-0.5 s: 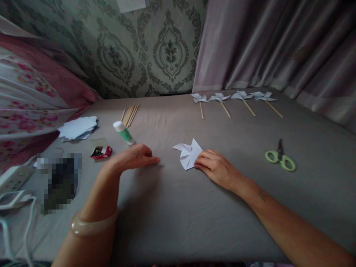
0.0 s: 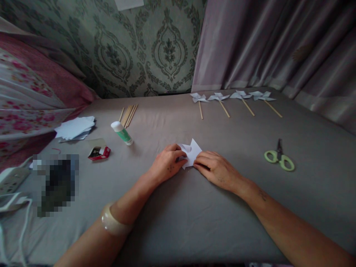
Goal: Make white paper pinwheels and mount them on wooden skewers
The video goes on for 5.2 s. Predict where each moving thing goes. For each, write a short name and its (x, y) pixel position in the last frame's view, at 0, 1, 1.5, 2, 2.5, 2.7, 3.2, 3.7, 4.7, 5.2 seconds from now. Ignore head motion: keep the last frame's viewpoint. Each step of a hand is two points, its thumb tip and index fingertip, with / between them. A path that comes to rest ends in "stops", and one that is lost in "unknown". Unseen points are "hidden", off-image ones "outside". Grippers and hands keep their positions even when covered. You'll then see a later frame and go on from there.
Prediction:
right hand: (195, 165)/(193, 169) (198, 158)/(198, 163) (198, 159)/(197, 162) (197, 160)/(197, 163) (197, 160)/(197, 163) (197, 160)/(197, 163) (197, 159)/(196, 162) (195, 158)/(195, 162) (197, 156)/(189, 154) (198, 156)/(190, 157)

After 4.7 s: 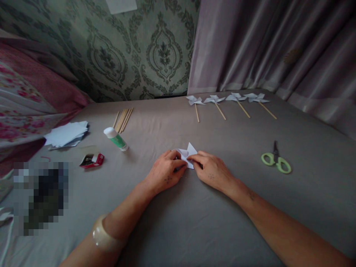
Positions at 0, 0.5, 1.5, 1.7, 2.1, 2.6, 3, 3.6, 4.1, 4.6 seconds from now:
left hand: (185, 167)/(188, 167) (180, 160)/(181, 162) (182, 163)/(184, 165) (182, 164)/(184, 165) (179, 163)/(178, 162) (173, 156)/(176, 151) (174, 151)/(178, 149) (183, 164)/(184, 162) stops
right hand: (194, 161)/(186, 159) (196, 161)/(187, 162) (195, 164)/(194, 169) (194, 164)/(192, 168) (207, 150)/(206, 154) (198, 162)/(197, 168) (196, 160)/(192, 164) (194, 162)/(188, 162) stops

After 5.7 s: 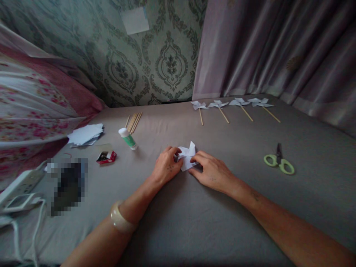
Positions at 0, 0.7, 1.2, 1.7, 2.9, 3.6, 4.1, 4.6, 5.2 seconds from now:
green and white glue stick: (128, 139) (157, 141) (183, 143) (200, 137) (184, 153) (180, 152) (179, 153) (183, 148) (177, 141)
white paper pinwheel without a stick: (187, 156) (181, 162) (181, 162) (185, 158) (187, 160) (188, 160) (189, 161) (189, 158) (176, 159)
right hand: (191, 168)/(191, 164) (198, 149)/(204, 158) (188, 155)/(188, 148) (206, 141)/(208, 140) (190, 152)/(180, 152) (186, 150)/(176, 156) (184, 153)/(179, 155) (194, 145)/(184, 149) (187, 145)/(180, 151)

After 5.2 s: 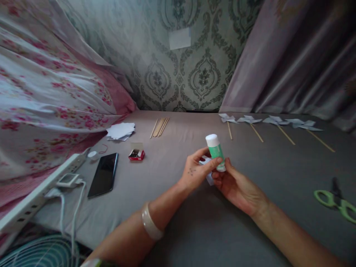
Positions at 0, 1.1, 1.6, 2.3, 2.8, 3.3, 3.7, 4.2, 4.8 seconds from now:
green and white glue stick: (216, 152) hidden hidden (158, 140) stops
white paper pinwheel without a stick: (209, 170) (217, 169) stops
right hand: (224, 158)/(214, 162) (231, 169)/(227, 168) (229, 175)/(224, 173) (216, 185)/(216, 181) (217, 183)/(216, 184) (219, 181)/(217, 183) (221, 176)/(220, 180) stops

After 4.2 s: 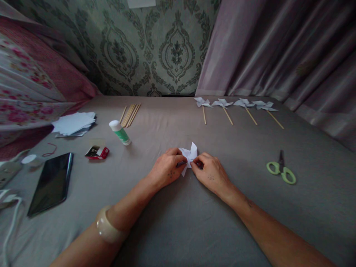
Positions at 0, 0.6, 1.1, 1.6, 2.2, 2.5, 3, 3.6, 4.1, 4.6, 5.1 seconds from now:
left hand: (184, 164)/(188, 164) (185, 165)/(189, 165) (185, 165)/(189, 165) (185, 166)/(188, 167) (186, 167)/(187, 168) (186, 166)/(186, 168) (186, 167)/(186, 168) (186, 165)/(189, 167) (173, 146)/(176, 148) (167, 143)/(169, 143) (166, 146)/(168, 146)
right hand: (193, 162)/(193, 166) (193, 162)/(193, 165) (193, 162)/(193, 165) (193, 162)/(194, 164) (192, 162)/(193, 165) (194, 160)/(193, 163) (195, 164)/(188, 162) (193, 163)/(189, 164) (192, 159)/(189, 164) (200, 154)/(192, 153) (198, 155)/(188, 153)

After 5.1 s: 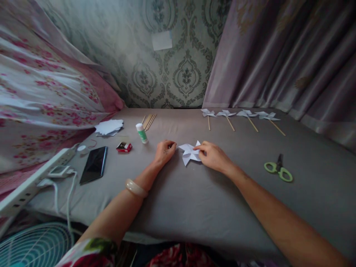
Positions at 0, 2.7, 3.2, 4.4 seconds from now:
left hand: (176, 144)/(178, 145) (128, 144)/(128, 144) (123, 141)/(125, 143) (186, 155)/(184, 157)
right hand: (201, 151)/(194, 150) (217, 154)/(217, 164) (216, 156)/(217, 165) (188, 156)/(183, 158)

